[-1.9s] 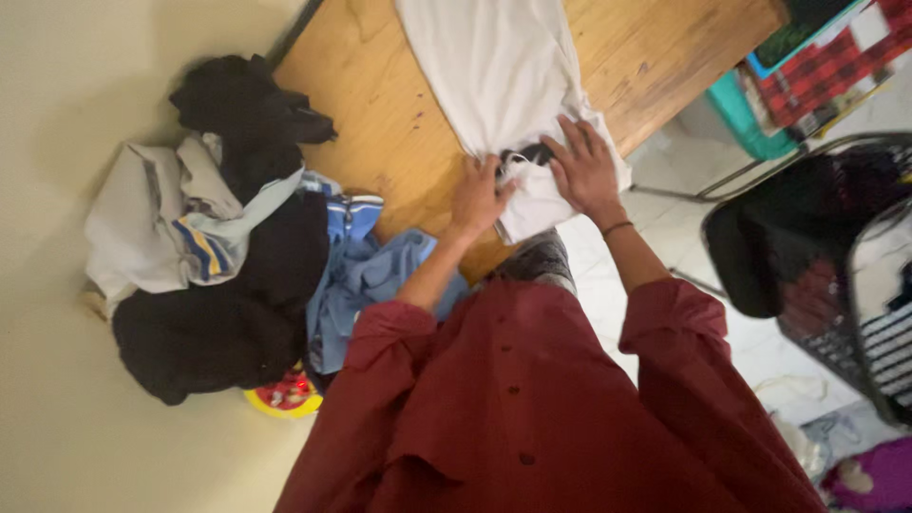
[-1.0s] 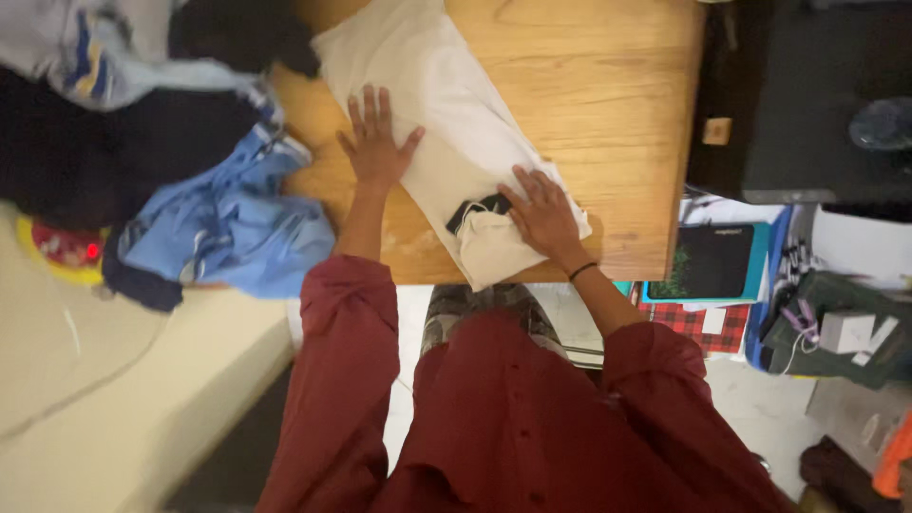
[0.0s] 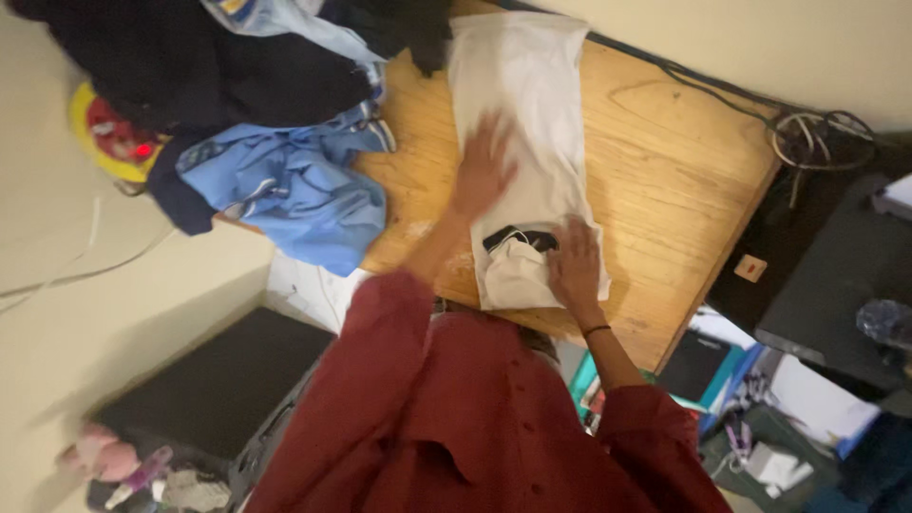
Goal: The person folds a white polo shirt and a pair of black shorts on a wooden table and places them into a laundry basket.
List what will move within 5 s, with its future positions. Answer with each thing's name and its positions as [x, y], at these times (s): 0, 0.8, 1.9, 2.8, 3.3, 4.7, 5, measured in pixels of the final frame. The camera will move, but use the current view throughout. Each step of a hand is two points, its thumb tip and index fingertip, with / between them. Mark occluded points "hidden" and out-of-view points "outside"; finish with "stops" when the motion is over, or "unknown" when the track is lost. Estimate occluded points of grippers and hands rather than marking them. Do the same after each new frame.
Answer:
white polo shirt: [524, 160] [519, 203] [499, 243] [509, 262] [537, 268] [552, 256] [526, 230]
left hand: [514, 164]/[509, 123] [503, 267]/[485, 244] [508, 307]/[499, 291] [509, 319]/[501, 300] [528, 365]/[535, 318] [501, 296]/[500, 283] [473, 261]/[472, 257]
right hand: [550, 254]/[553, 228] [563, 278]/[560, 265] [522, 305]/[512, 288] [545, 306]/[555, 297] [580, 346]/[577, 310] [633, 267]/[631, 265] [609, 239]/[606, 232]

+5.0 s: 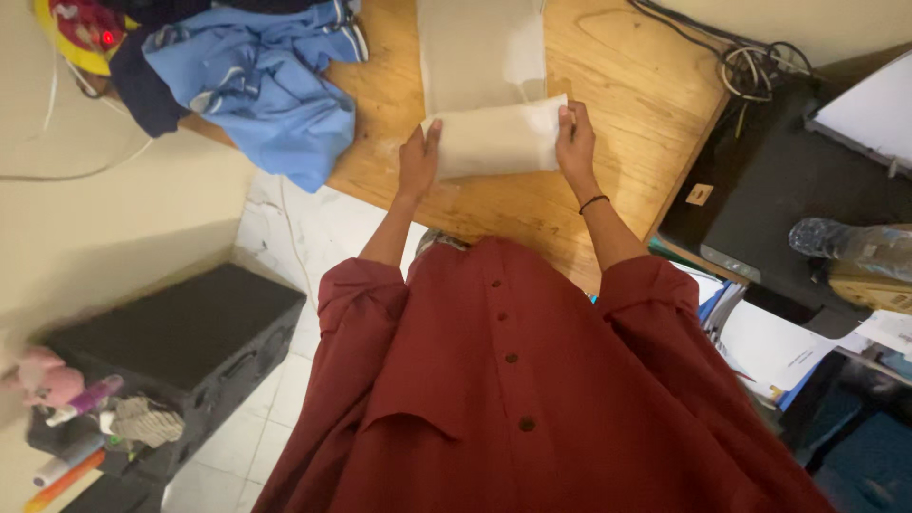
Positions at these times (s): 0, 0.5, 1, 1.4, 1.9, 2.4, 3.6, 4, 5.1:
white polo shirt: [489, 97] [474, 85] [465, 79] [463, 71] [468, 69] [464, 66] [539, 88] [561, 93] [565, 76]
left hand: [437, 122]/[436, 128] [425, 109]/[424, 108] [424, 106]/[403, 91] [459, 154]/[457, 110] [462, 153]/[455, 106] [458, 152]/[453, 106] [477, 172]/[507, 137] [513, 164]/[510, 136] [522, 129]/[511, 118]
right hand: [565, 107]/[562, 106] [549, 118]/[540, 124] [516, 117]/[547, 97] [473, 146]/[484, 109] [513, 108]/[532, 90] [510, 104]/[533, 76] [607, 164]/[597, 124] [613, 167]/[610, 130] [625, 111]/[641, 92]

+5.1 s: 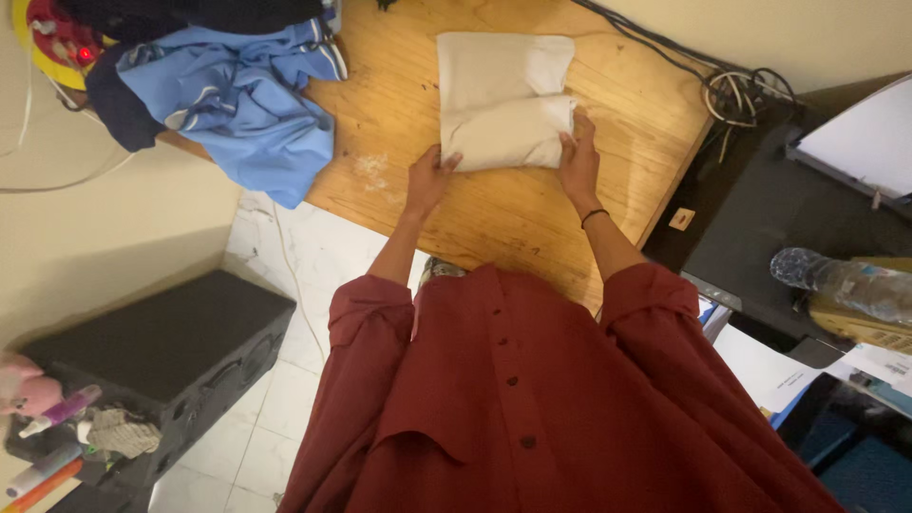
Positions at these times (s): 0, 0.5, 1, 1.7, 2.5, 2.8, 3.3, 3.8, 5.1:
white polo shirt: [504, 104] [498, 98] [484, 93] [477, 93] [490, 104] [489, 105] [486, 111] [482, 109] [485, 126]
left hand: [460, 156]/[452, 144] [445, 122]/[439, 128] [428, 80]/[429, 76] [445, 148]/[450, 94] [486, 157]/[490, 115] [490, 160]/[491, 116] [488, 162]/[488, 120] [484, 163]/[485, 121] [436, 193]/[443, 149]
right hand: [566, 138]/[582, 119] [553, 122]/[568, 110] [545, 117]/[551, 105] [504, 131]/[533, 111] [531, 125]/[550, 104] [546, 109]/[553, 125] [558, 113]/[559, 116] [543, 139]/[540, 144] [547, 188]/[532, 153]

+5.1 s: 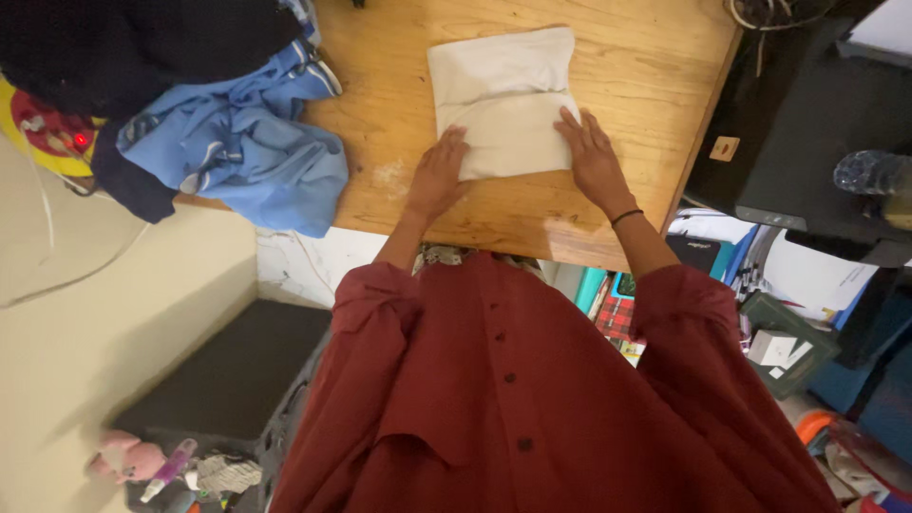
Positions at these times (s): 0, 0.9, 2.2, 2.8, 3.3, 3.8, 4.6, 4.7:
white polo shirt: [503, 105] [506, 82] [495, 73] [493, 134] [467, 122] [467, 62] [445, 76] [442, 79]
left hand: [467, 186]/[465, 140] [445, 61]/[436, 63] [483, 93]/[452, 71] [473, 91]/[471, 57] [422, 86]/[429, 95] [406, 51]/[405, 58] [373, 33]/[371, 39] [368, 35]/[368, 37]
right hand: [581, 155]/[558, 123] [574, 73]/[569, 65] [507, 51]/[545, 8] [464, 172]/[520, 110] [464, 168]/[466, 87] [418, 119]/[423, 62] [517, 81]/[508, 97] [515, 81]/[508, 96]

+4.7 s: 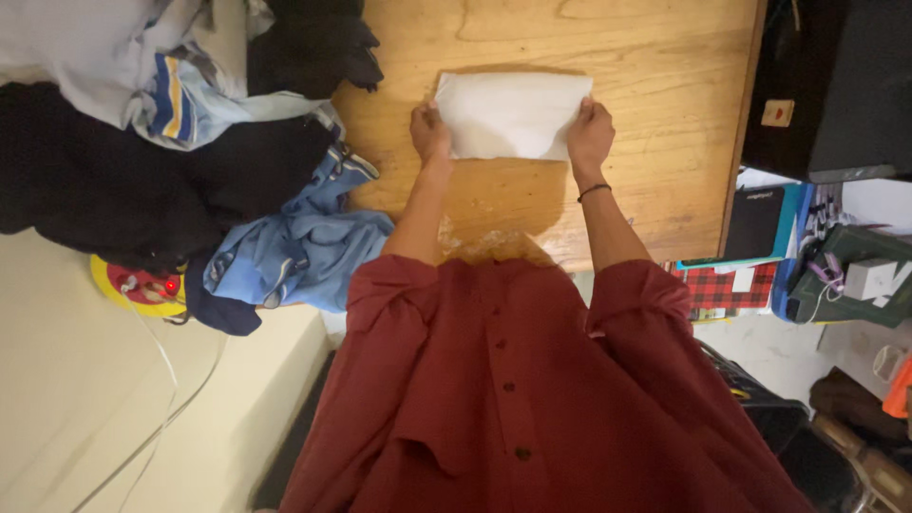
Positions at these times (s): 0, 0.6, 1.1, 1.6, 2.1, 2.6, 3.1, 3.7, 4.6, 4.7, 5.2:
white polo shirt: [512, 115] [514, 114] [524, 113] [511, 115] [507, 119] [506, 133] [501, 142] [568, 187] [726, 425] [736, 466] outside
left hand: [432, 97]/[430, 98] [499, 107]/[486, 70] [470, 105]/[455, 71] [459, 114]/[431, 103] [449, 109]/[434, 109] [440, 119]/[435, 95] [447, 103]/[445, 84] [534, 135]/[537, 103] [751, 389]/[757, 368] [767, 430]/[773, 408] outside
right hand: [590, 95]/[584, 111] [521, 104]/[529, 70] [581, 96]/[600, 66] [591, 92]/[594, 83] [562, 97]/[563, 92] [572, 109]/[591, 84] [573, 137]/[590, 114] [629, 212]/[657, 195] [760, 479]/[770, 462] outside/[782, 508] outside

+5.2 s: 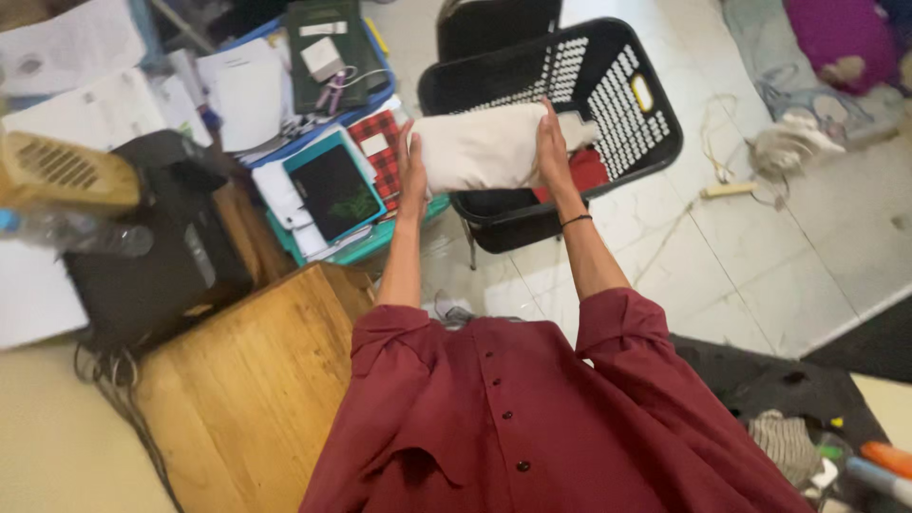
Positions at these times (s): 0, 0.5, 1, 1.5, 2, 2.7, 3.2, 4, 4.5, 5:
white polo shirt: [479, 148] [551, 133] [584, 119] [596, 86] [591, 87] [587, 94] [573, 81] [547, 106] stops
left hand: [415, 137]/[413, 121] [499, 98]/[500, 90] [538, 94]/[535, 83] [550, 60]/[545, 51] [542, 60]/[532, 59] [540, 55]/[523, 55] [529, 46]/[521, 48] [494, 70]/[502, 65] [413, 133]/[393, 119] [307, 288]/[277, 272]
right hand: [545, 119]/[543, 100] [635, 94]/[631, 80] [666, 61]/[660, 49] [676, 10]/[667, 1] [649, 17]/outside [640, 21]/[655, 4] [622, 22]/[627, 14] [567, 37]/[550, 37] [471, 84]/[448, 73] [353, 208]/[324, 195]

